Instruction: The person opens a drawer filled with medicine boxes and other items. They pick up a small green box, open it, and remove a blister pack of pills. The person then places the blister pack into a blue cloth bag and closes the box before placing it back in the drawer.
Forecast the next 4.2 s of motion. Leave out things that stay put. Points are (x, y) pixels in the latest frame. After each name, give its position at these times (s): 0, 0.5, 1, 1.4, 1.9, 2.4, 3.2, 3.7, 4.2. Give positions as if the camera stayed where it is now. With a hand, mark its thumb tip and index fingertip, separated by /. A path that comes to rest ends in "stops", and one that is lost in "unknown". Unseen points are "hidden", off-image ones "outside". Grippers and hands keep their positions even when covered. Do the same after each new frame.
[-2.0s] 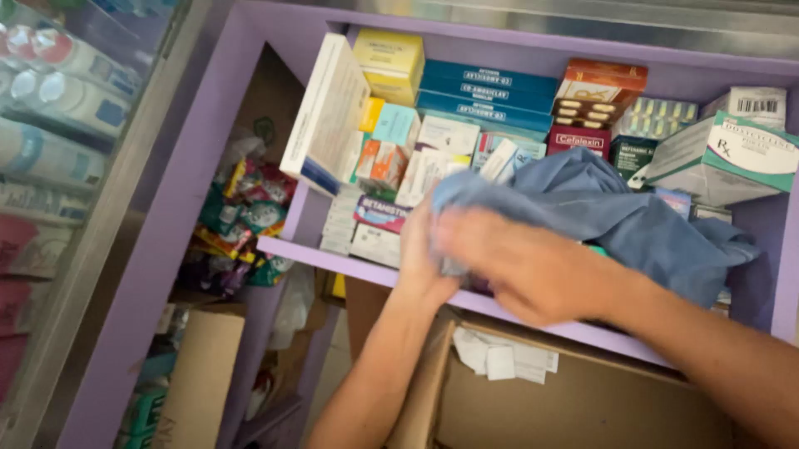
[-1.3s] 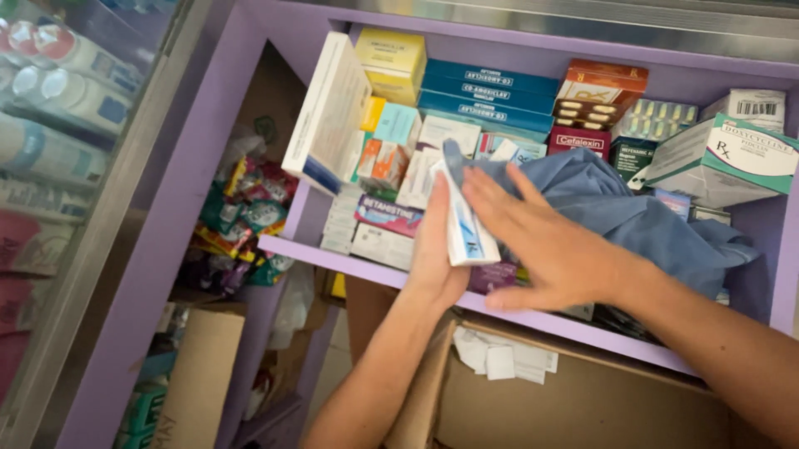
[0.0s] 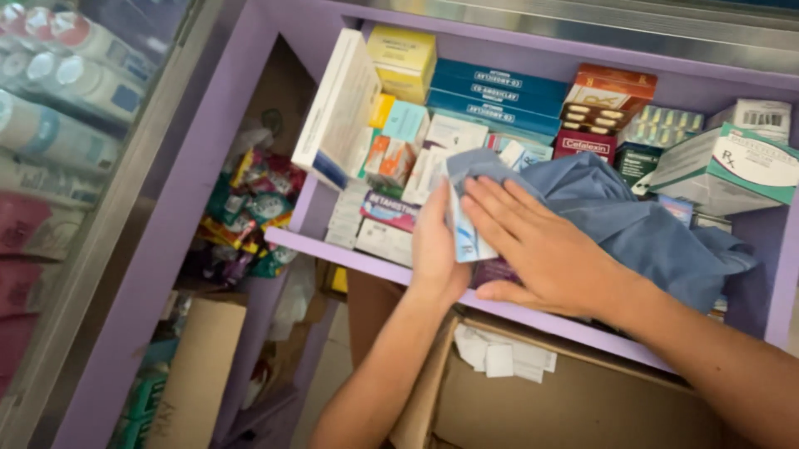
blue cloth: (618, 222) (620, 222) (617, 218) (621, 217) (623, 220) (628, 216) (657, 234) (663, 237) (652, 221)
white and blue Rx box: (464, 224) (450, 222) (456, 222) (458, 222) (467, 215) (464, 211) (468, 187) (463, 186) (476, 191)
left hand: (438, 185)/(467, 173) (421, 186)/(454, 172) (433, 186)/(460, 163) (426, 187)/(456, 171) (441, 187)/(471, 174) (434, 185)/(468, 168) (447, 177)/(452, 161) (439, 179)/(436, 169) (461, 186)/(427, 151)
right hand: (477, 295)/(469, 201) (467, 317)/(460, 222) (474, 293)/(466, 206) (471, 282)/(464, 200) (476, 303)/(463, 241) (489, 283)/(479, 236) (523, 216)/(524, 201) (529, 220)/(517, 207) (734, 115)/(720, 99)

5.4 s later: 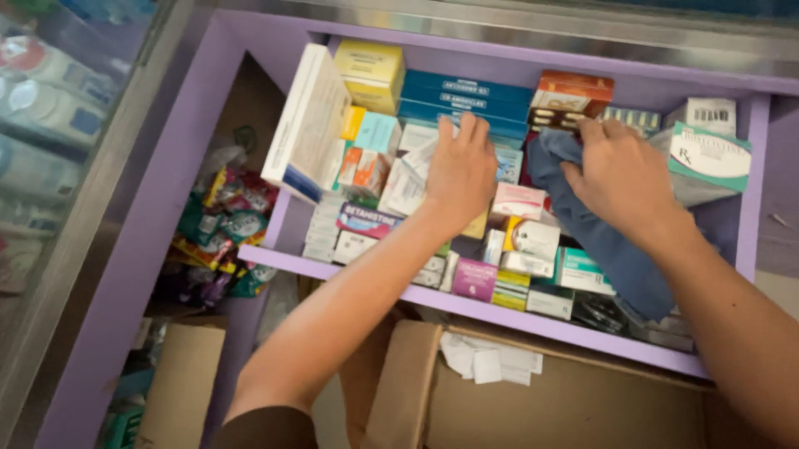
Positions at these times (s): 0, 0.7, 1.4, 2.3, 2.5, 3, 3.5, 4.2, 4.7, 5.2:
blue cloth: (605, 237) (606, 227) (662, 230) (635, 234) (683, 231) (636, 245) (672, 249) (669, 247) (636, 243) (657, 246)
white and blue Rx box: (422, 158) (433, 140) stops
white and blue Rx box: hidden (503, 161) (532, 113) (521, 140) (538, 122) (545, 111) (554, 103) (545, 110) (549, 137) (531, 128)
left hand: (487, 173)/(478, 144) (489, 197)/(475, 156) (508, 105)/(529, 77) (504, 121)/(528, 93) (513, 122)/(530, 81) (548, 163)/(531, 91) (539, 171)/(523, 83) (529, 166)/(524, 83) (539, 179)/(544, 90) (537, 146)/(537, 113)
right hand: (566, 165)/(585, 130) (573, 141)/(587, 134) (541, 164)/(520, 132) (565, 129)/(543, 88) (552, 152)/(516, 116) (578, 140)/(554, 107) (547, 192)/(506, 147) (567, 175)/(522, 130) (594, 135)/(571, 75) (584, 147)/(563, 87)

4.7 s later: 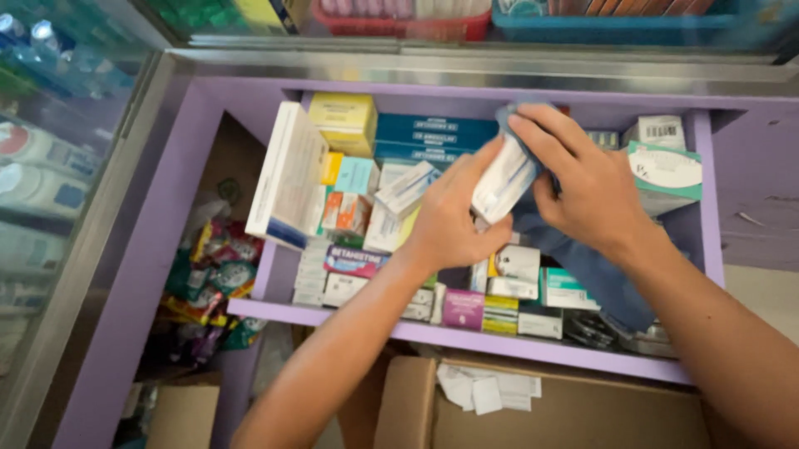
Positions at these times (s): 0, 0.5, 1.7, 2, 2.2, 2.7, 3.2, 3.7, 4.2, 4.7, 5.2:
blue cloth: (599, 268) (618, 269) (597, 260) (630, 250) (585, 252) (583, 257) (634, 262) (620, 282) (607, 272) (587, 256) (580, 256)
white and blue Rx box: (506, 178) (490, 170) (500, 177) (509, 154) (509, 183) (504, 177) (508, 159) (506, 153) (508, 159) (510, 170) (482, 161)
left hand: (503, 215)/(494, 138) (498, 184)/(493, 155) (497, 194)/(494, 151) (484, 200)/(477, 160) (496, 205)/(501, 159) (475, 197)/(491, 161) (505, 205)/(482, 152) (500, 212)/(472, 146) (509, 213)/(481, 142) (507, 215)/(491, 147) (471, 190)/(454, 160)
right hand: (548, 171)/(517, 123) (540, 182)/(511, 134) (558, 163)/(527, 120) (513, 203)/(468, 178) (555, 159)/(526, 126) (539, 172)/(520, 138) (516, 209)/(483, 171) (519, 201)/(474, 181) (548, 180)/(505, 142) (554, 166)/(526, 122) (536, 176)/(531, 132)

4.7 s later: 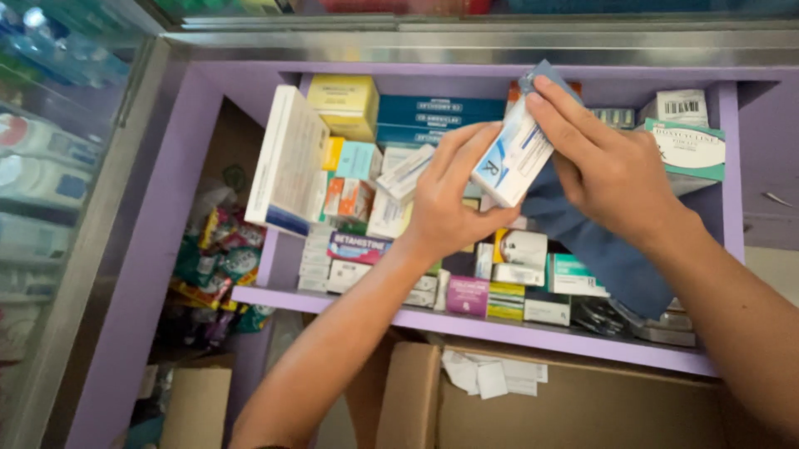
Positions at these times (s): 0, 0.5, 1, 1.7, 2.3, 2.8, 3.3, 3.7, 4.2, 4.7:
blue cloth: (599, 243) (595, 243) (560, 213) stops
white and blue Rx box: (404, 173) (404, 173) (404, 173) (411, 173) (413, 166) (438, 168) (465, 211) (457, 237) (461, 248) (452, 263)
white and blue Rx box: (517, 152) (487, 144) (506, 135) (402, 157) (409, 148) (436, 135) (474, 188) (473, 217) (475, 235) (463, 255)
left hand: (514, 201)/(496, 128) (475, 175)/(457, 143) (488, 184)/(466, 130) (408, 196)/(372, 164) (416, 193)/(391, 162) (422, 179)/(402, 143) (459, 238)/(455, 188) (445, 258)/(466, 217) (438, 253)/(472, 225) (428, 254)/(443, 252)
right hand: (564, 147)/(534, 100) (544, 158)/(538, 111) (547, 151)/(580, 79) (498, 205)/(486, 177) (465, 231)/(450, 190) (480, 182)/(506, 99) (490, 214)/(496, 160) (498, 243)/(485, 190) (475, 268)/(476, 216) (472, 281)/(457, 244)

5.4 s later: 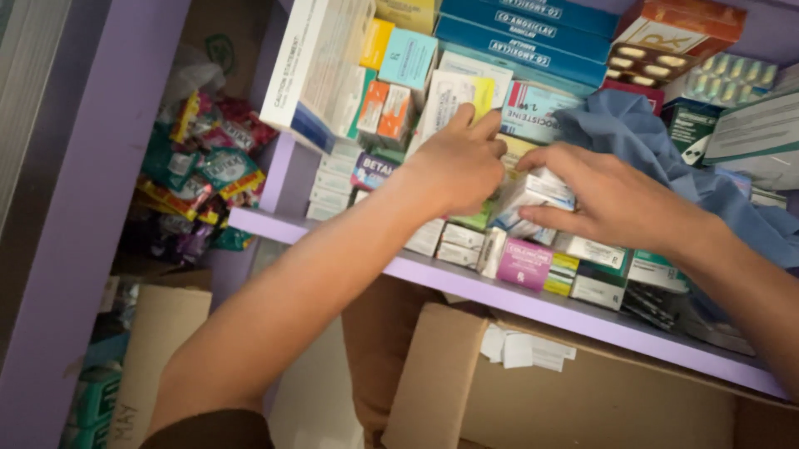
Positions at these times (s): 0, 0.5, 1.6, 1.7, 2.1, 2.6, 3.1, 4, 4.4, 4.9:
white and blue Rx box: (531, 215) (527, 210) (522, 228) (525, 227) (522, 229) (511, 222) (520, 220) (538, 216) stops
white and blue Rx box: (539, 193) (533, 190) (521, 209) (523, 209) (522, 213) (515, 204) hidden hidden (575, 200) (575, 200)
small green box: (472, 218) (472, 218) (472, 218) (472, 218) (472, 218) (472, 218) (474, 213) (477, 203) (572, 157) outside
white and yellow Ambroxol box: (454, 106) (458, 93) (465, 97) (465, 95) (551, 64) stops
left hand: (474, 190)/(478, 180) (484, 169)/(483, 162) (496, 228)/(494, 197) (500, 232)/(497, 199) (500, 223)/(504, 204) (493, 211)/(498, 194) (455, 202)/(459, 184) (462, 210)/(462, 186) (547, 144)/(532, 132) (706, 131)/outside
right hand: (526, 216)/(526, 167) (523, 221)/(515, 151) (530, 228)/(526, 175) (528, 222)/(530, 180) (532, 232)/(533, 192) (523, 226)/(518, 197) (472, 223)/(468, 198) (491, 195)/(488, 183) (560, 184)/(559, 120) (755, 104)/outside

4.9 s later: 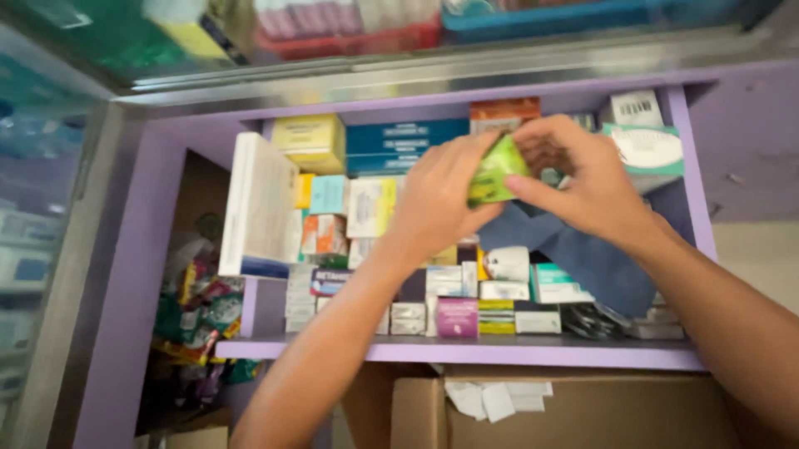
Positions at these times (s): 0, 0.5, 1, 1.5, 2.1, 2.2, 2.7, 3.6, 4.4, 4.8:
small green box: (497, 172) (488, 170) (482, 171) (476, 163) (481, 151) (482, 152) (476, 155) (473, 166) (480, 171) (480, 170)
left hand: (498, 206)/(492, 133) (485, 202)/(480, 136) (486, 200)/(480, 129) (494, 191)/(455, 157) (460, 179)/(469, 132) (454, 178)/(472, 130) (459, 181)/(471, 156) (456, 184)/(467, 144) (460, 192)/(479, 153) (461, 191)/(476, 150)
right hand: (513, 184)/(515, 142) (522, 160)/(509, 122) (497, 181)/(504, 136) (520, 162)/(501, 157) (508, 190)/(501, 183) (501, 184)/(500, 165) (492, 190)/(488, 166) (493, 188)/(492, 173) (500, 197)/(489, 174) (494, 197)/(491, 167)

